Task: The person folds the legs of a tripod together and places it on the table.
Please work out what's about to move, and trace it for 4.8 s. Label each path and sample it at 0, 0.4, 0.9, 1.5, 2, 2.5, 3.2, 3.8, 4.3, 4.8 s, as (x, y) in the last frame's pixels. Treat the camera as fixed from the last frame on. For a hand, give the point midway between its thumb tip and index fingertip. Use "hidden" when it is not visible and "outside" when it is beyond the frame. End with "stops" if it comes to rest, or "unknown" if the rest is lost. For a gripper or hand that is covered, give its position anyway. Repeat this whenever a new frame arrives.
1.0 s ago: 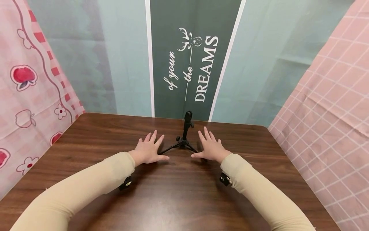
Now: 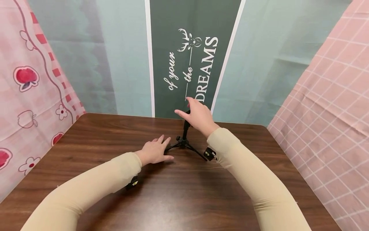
right hand: (184, 105) (185, 118) stops

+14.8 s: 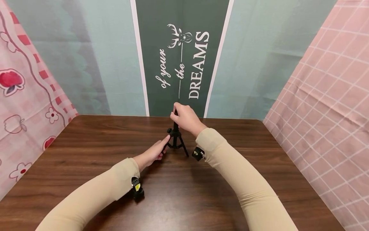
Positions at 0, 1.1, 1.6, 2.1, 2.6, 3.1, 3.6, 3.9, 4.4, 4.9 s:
left hand: (171, 144) (171, 143) (171, 142) (171, 147) (167, 152) (169, 153) (169, 154) (170, 155) (173, 147) (172, 148)
right hand: (176, 115) (177, 113) (176, 113) (176, 113) (176, 113) (175, 115) (173, 117) (173, 117) (181, 126) (180, 151)

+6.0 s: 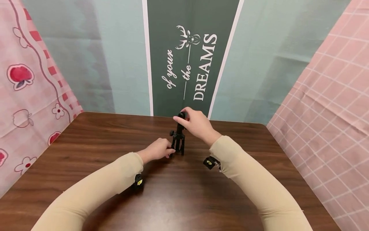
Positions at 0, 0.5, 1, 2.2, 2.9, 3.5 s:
left hand: (175, 155) (171, 150) (170, 147) (164, 141) (161, 139) (159, 139)
right hand: (182, 117) (186, 116) (196, 118) (201, 127) (201, 130) (200, 135)

